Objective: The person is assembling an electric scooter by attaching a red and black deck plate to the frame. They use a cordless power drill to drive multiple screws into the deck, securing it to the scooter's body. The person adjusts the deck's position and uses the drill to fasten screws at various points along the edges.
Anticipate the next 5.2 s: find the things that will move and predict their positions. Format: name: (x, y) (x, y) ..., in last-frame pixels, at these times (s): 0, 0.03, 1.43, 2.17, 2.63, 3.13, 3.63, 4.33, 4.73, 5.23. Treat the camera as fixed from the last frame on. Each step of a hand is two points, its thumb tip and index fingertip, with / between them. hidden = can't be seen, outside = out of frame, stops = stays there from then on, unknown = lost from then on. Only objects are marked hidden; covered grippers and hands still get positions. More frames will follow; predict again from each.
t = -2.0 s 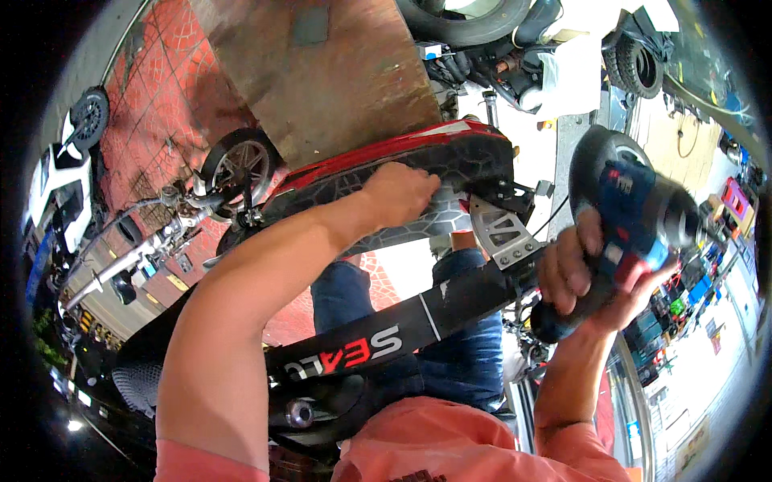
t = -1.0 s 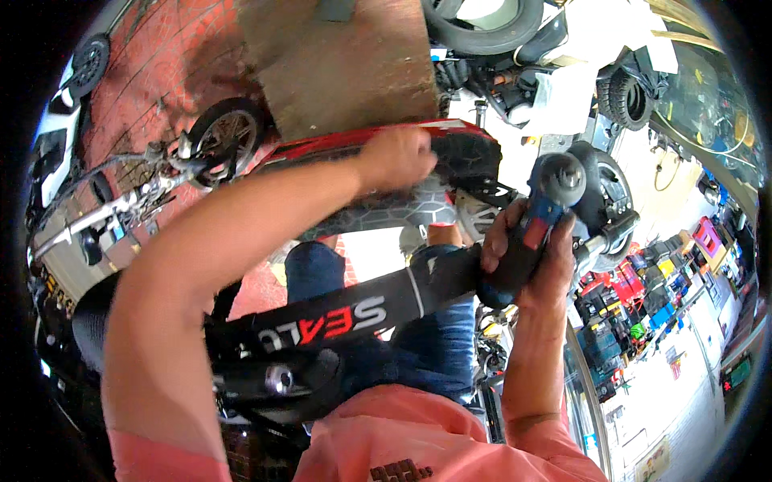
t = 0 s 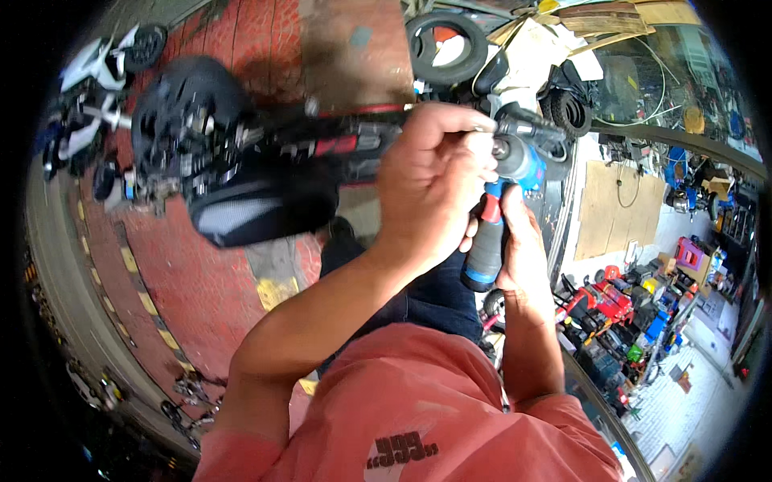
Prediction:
blue cordless drill: (507, 178) (502, 195) (438, 215) (426, 219) (420, 276) (364, 299) (375, 214) (347, 52) (311, 51) (310, 92)
metal screwdriver bit: hidden hidden hidden hidden (384, 286) (301, 334) (299, 268) (296, 100) (284, 87) (298, 119)
left hand: (479, 141)/(483, 131) (479, 165)/(482, 154) (379, 193)/(377, 190) (401, 204)/(400, 204) (371, 301)/(374, 298) (281, 332)/(293, 324) (275, 286)/(294, 266) (236, 90)/(249, 86) (132, 107)/(140, 105) (260, 126)/(265, 116)
right hand: (514, 182)/(482, 203) (512, 199)/(478, 219) (446, 213)/(435, 229) (429, 220)/(426, 231) (419, 286)/(415, 295) (350, 324)/(366, 314) (355, 265)/(375, 245) (338, 71)/(353, 91) (312, 66)/(332, 68) (317, 102)/(336, 89)

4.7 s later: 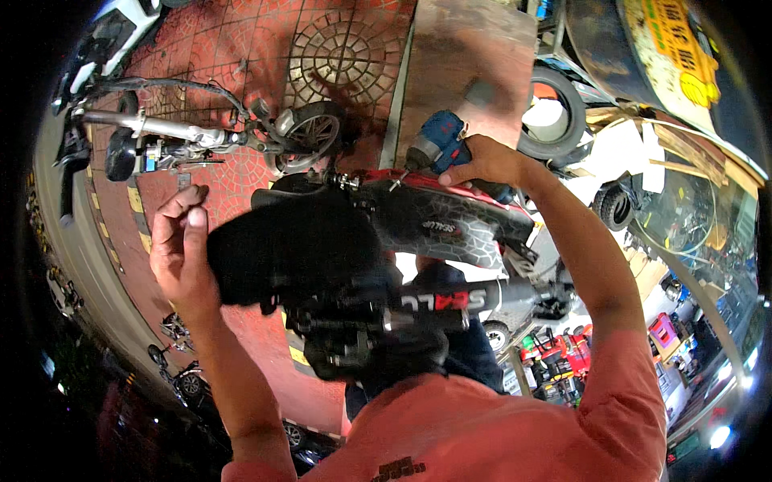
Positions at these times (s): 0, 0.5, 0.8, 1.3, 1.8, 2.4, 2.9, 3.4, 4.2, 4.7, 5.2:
blue cordless drill: (442, 145) (399, 138) (400, 141) (396, 145) (392, 147) (391, 150) (391, 149) (391, 149) (560, 142) (584, 397) (510, 395)
metal screwdriver bit: (398, 182) (380, 169) hidden hidden hidden hidden hidden hidden (509, 134) hidden hidden
left hand: (184, 214)/(193, 192) (339, 175)/(345, 162) (357, 197)/(365, 178) (365, 196)/(368, 171) (367, 201)/(368, 170) (368, 200)/(371, 172) (368, 200)/(372, 179) (369, 201)/(374, 177) (261, 164)/(270, 164) unknown
right hand: (444, 184)/(456, 174) (408, 162)/(430, 146) (409, 161)/(429, 148) (403, 166)/(425, 148) (407, 161)/(419, 148) (406, 166)/(416, 151) (406, 163)/(417, 149) (397, 171)/(416, 146) (545, 159)/(549, 173) (571, 392)/(568, 384) (496, 399)/(519, 390)

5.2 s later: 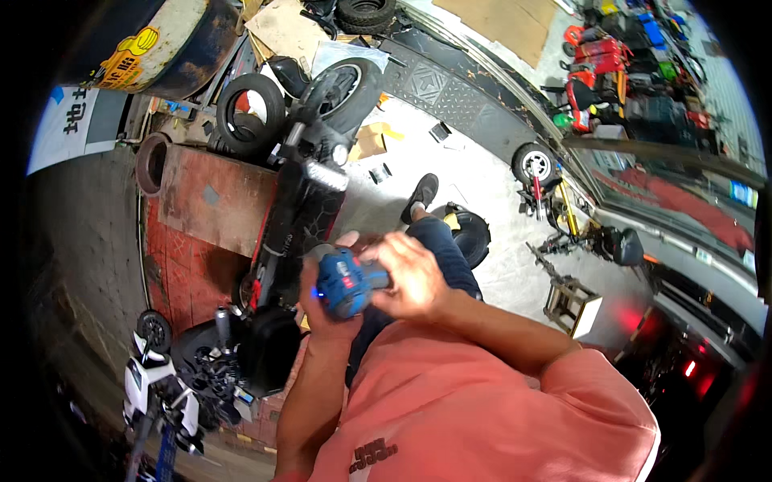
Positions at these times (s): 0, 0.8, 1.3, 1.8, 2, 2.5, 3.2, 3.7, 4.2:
blue cordless drill: (345, 282) (460, 188) (446, 185) (437, 166) (423, 162) (415, 162) (381, 138) hidden hidden
metal screwdriver bit: hidden hidden (430, 165) (418, 152) (400, 150) hidden hidden hidden hidden
yellow utility knife: (390, 131) (390, 131) (390, 131) (390, 131) (390, 131) (443, 160) outside outside hidden
thin metal hex keys: hidden (461, 138) (456, 147) (441, 124) (409, 118) (443, 101) hidden hidden hidden
left hand: (299, 260)/(337, 248) (452, 175)/(452, 182) (448, 170)/(443, 180) (434, 153)/(433, 163) (418, 149)/(418, 158) (410, 149)/(408, 153) (376, 112)/(375, 122) outside outside
right hand: (373, 291)/(368, 257) (470, 201)/(472, 196) (460, 181)/(462, 183) (446, 142)/(450, 145) (404, 142)/(411, 139) (446, 171)/(450, 181) (591, 18)/(580, 21) outside outside

